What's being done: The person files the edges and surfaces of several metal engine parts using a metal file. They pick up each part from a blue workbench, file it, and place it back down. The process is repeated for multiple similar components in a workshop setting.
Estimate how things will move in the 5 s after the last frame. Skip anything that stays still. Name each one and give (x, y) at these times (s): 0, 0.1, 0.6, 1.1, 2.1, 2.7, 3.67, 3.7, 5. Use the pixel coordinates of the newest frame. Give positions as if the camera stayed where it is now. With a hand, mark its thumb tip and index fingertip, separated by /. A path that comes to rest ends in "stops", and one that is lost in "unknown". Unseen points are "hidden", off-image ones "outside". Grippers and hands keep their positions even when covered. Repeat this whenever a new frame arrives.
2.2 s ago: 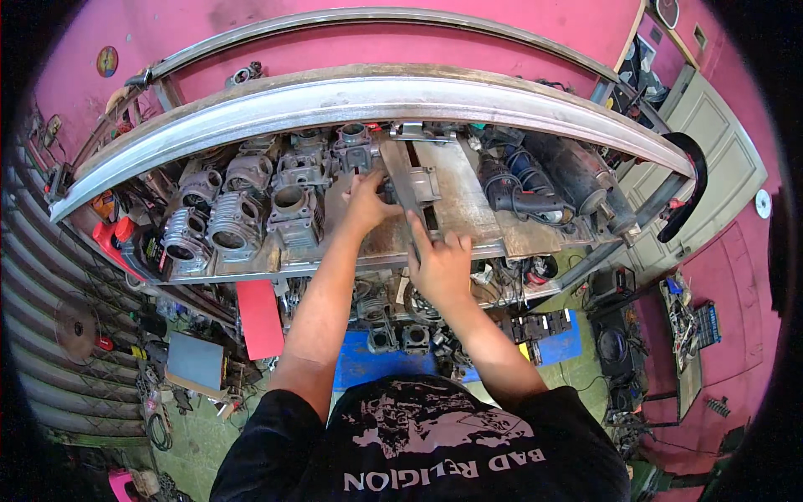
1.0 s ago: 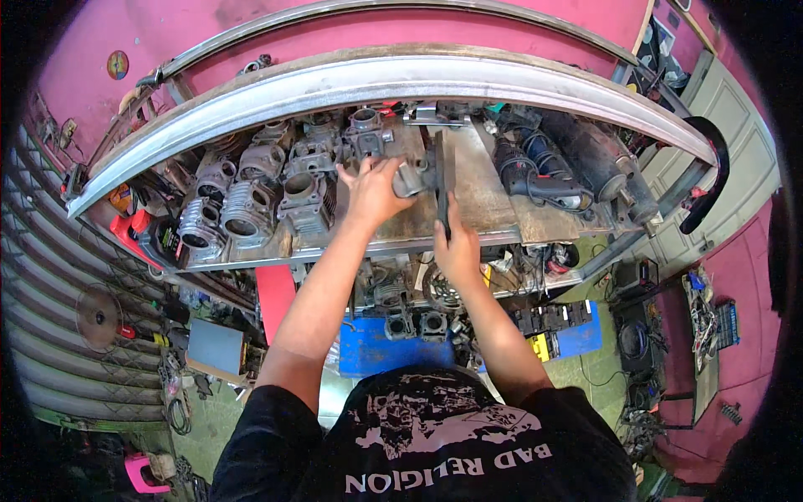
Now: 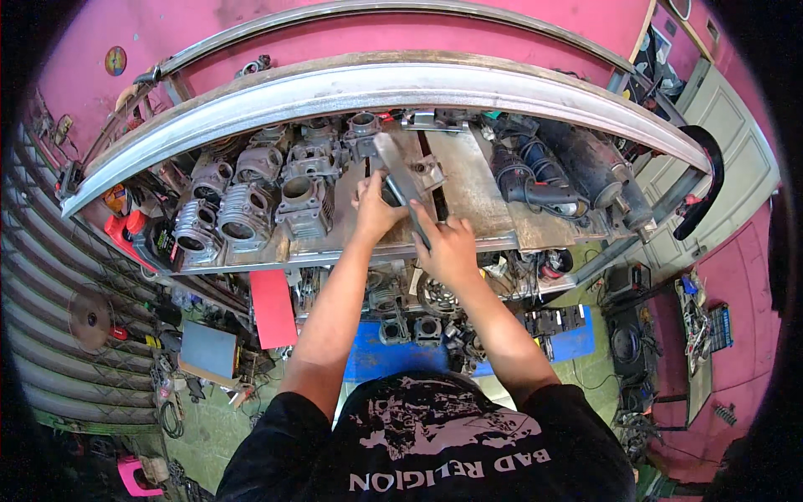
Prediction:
long dark wire brush (file-like tool): (404, 188) (403, 195) (423, 185) (459, 219) (433, 219) (456, 230) (456, 230) (457, 228) (466, 195)
smooth silver engine cylinder block: (417, 178) (415, 179) (407, 187) (402, 199) (406, 208) (416, 214) (424, 207) (425, 206) (376, 196)
left hand: (412, 209)/(386, 172) (407, 207)/(383, 173) (409, 214)/(391, 176) (402, 193)/(390, 190) (375, 185)/(383, 210) (393, 197)/(388, 204) (404, 202)/(392, 199) (405, 201)/(393, 199) (399, 214)/(383, 173)
right hand: (419, 240)/(418, 202) (421, 248)/(419, 212) (437, 235)/(436, 200) (453, 267)/(468, 233) (429, 275)/(443, 238) (466, 259)/(457, 231) (460, 254)/(449, 235) (463, 249)/(452, 237) (474, 237)/(471, 215)

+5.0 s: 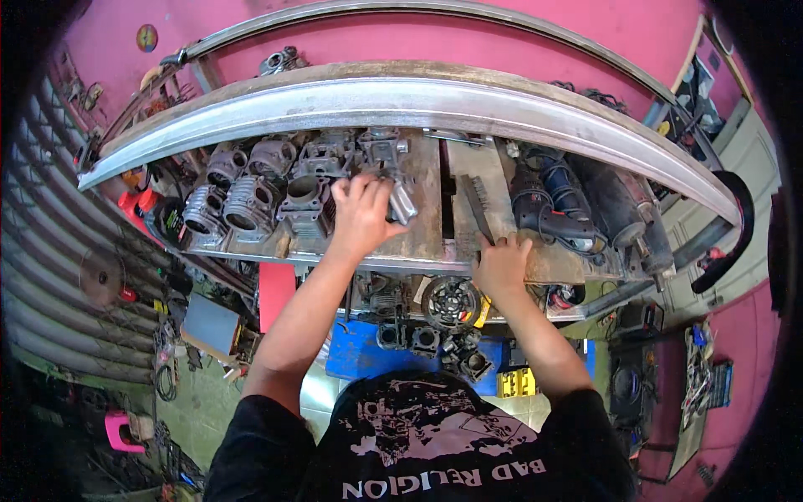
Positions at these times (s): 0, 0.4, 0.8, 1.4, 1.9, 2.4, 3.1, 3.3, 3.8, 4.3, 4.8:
smooth silver engine cylinder block: (393, 201) (386, 210) (388, 207) (378, 184) (381, 176) stops
finned grey engine cylinder block: (425, 340) (425, 340) (425, 340) (425, 340) (425, 340) (425, 340) (425, 340) (425, 340) (427, 338) (416, 380) (409, 335)
left hand: (404, 226)/(391, 183) (399, 255)/(400, 216) (388, 252)/(387, 215) (380, 227)/(354, 203) (389, 218)/(355, 196) (390, 211)/(357, 192) (364, 384)/(362, 375) (374, 387)/(370, 379) (422, 363)/(426, 343) (404, 399)/(411, 391) (399, 368)/(408, 356)
right hand: (481, 260)/(483, 236) (409, 247)/(408, 214) (395, 241)/(393, 213) (388, 208)/(390, 187) (389, 198)/(393, 176) (391, 193)/(394, 172) (448, 438)/(458, 427) (436, 438)/(444, 426) (428, 358)/(429, 344) (415, 399)/(416, 391) (419, 370)/(420, 355)

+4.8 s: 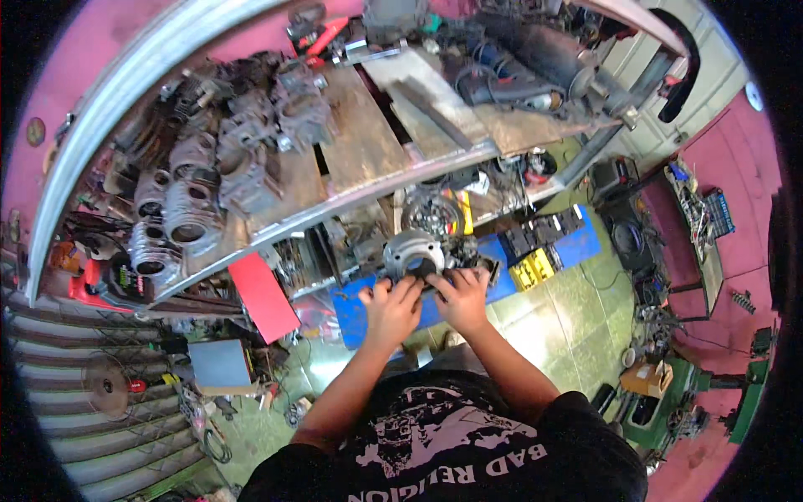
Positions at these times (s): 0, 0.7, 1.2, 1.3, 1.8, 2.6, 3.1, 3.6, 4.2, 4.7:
long dark wire brush (file-like tool): (433, 113) (433, 113) (454, 121) (452, 126) (459, 129) (411, 155) (405, 147) (409, 131) (405, 119) (413, 138)
finned grey engine cylinder block: (413, 257) (375, 137) (369, 131) (363, 136) (364, 140) (357, 140) (355, 140) (368, 138) stops
left hand: (418, 301)/(420, 284) (381, 166)/(358, 134) (381, 155)/(341, 116) (367, 160)/(332, 119) (371, 157)/(332, 130) (371, 157)/(330, 132) (369, 160)/(331, 130) (365, 165)/(348, 151) (354, 158)/(326, 137) (360, 173)/(345, 163)
right hand: (438, 293)/(431, 277) (415, 141)/(406, 107) (469, 158)/(470, 131) (471, 159)/(470, 135) (468, 158)/(477, 144) (424, 166)/(413, 131) (425, 182)/(417, 149) (421, 160)/(417, 129) (418, 152)/(417, 122) (416, 164)/(413, 125)

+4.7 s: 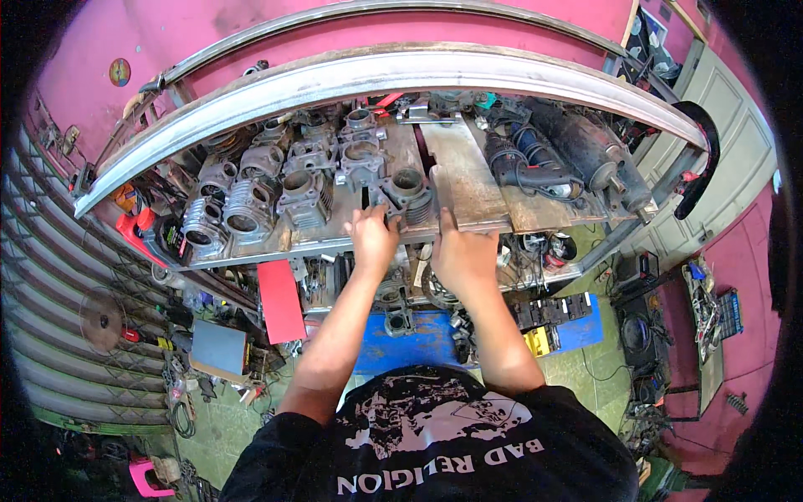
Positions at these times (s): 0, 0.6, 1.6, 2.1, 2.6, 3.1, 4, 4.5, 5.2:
long dark wire brush (file-like tool): (443, 203) (436, 175) (490, 227) (451, 226) (422, 198) (399, 216) (438, 210) (438, 203) (420, 202)
finned grey engine cylinder block: (408, 195) (408, 188) (406, 193) (399, 210) (384, 201) (386, 200) (391, 190) (396, 186) (381, 200)
left hand: (398, 220)/(388, 208) (404, 214)/(387, 194) (413, 246)/(403, 205) (388, 254)/(383, 209) (380, 227)/(363, 185) (380, 226)/(366, 185) (378, 216)/(371, 169) (398, 205)/(380, 170) (379, 226)/(361, 186)
right hand: (442, 225)/(449, 192) (436, 210)/(442, 189) (498, 260)/(502, 234) (460, 268)/(465, 232) (420, 247)/(424, 211) (416, 256)/(420, 221) (441, 237)/(446, 212) (442, 235)/(447, 210) (427, 252)/(429, 213)

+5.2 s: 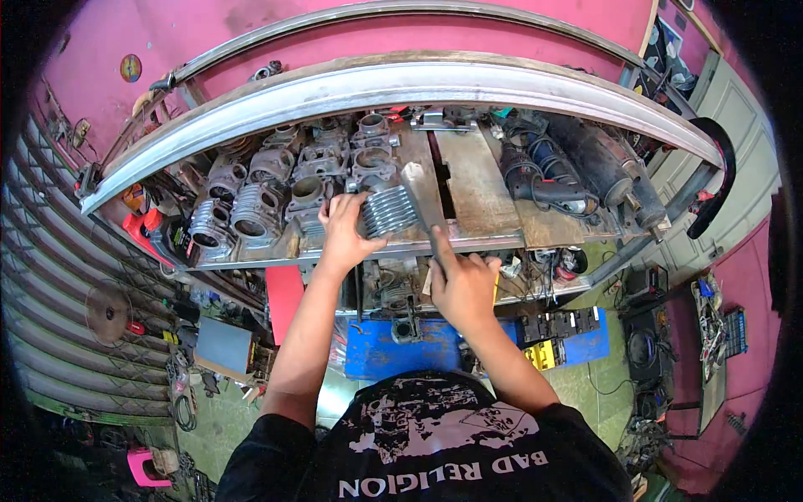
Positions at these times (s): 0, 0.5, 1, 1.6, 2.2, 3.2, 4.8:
long dark wire brush (file-like tool): (428, 216) (398, 228) (444, 229) (439, 223) (436, 219) (442, 220) (452, 265)
left hand: (386, 237)/(368, 196) (385, 241)/(370, 197) (389, 241)/(376, 196) (396, 223)/(383, 176) (402, 222)/(388, 174) (376, 248)/(359, 195) (411, 220)/(381, 195)
right hand: (433, 267)/(437, 228) (414, 281)/(416, 243) (443, 263)/(455, 230) (447, 251)/(450, 225) (447, 246)/(445, 224) (442, 262)/(450, 228) (451, 299)/(462, 272)

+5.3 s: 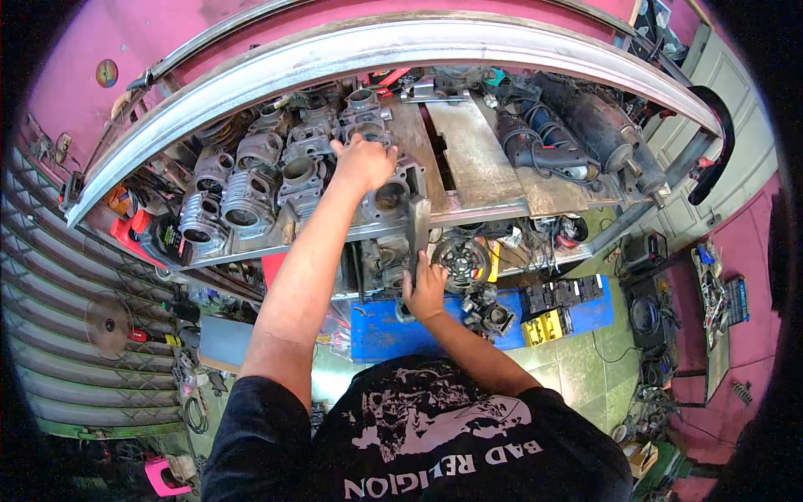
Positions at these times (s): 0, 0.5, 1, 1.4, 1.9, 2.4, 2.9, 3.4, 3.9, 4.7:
long dark wire brush (file-like tool): (418, 241) (424, 212) (394, 222) (414, 226) (400, 217) (418, 235) (404, 220) (404, 214) (409, 218) (470, 252)
left hand: (395, 149)/(374, 163) (391, 147)/(375, 158) (391, 150)/(386, 148) (391, 149)/(385, 147) (405, 161)/(391, 163) (403, 163)/(389, 165) (402, 165)/(390, 167) (400, 164)/(386, 168) (400, 164)/(388, 167) (404, 155)/(388, 159)
right hand: (406, 268)/(423, 242) (394, 252)/(416, 228) (388, 260)/(401, 235) (418, 272)/(422, 237) (413, 251)/(410, 218) (421, 225)/(409, 231) (403, 232)/(409, 208) (415, 248)/(407, 221) (414, 248)/(414, 215) (487, 262)/(473, 237)

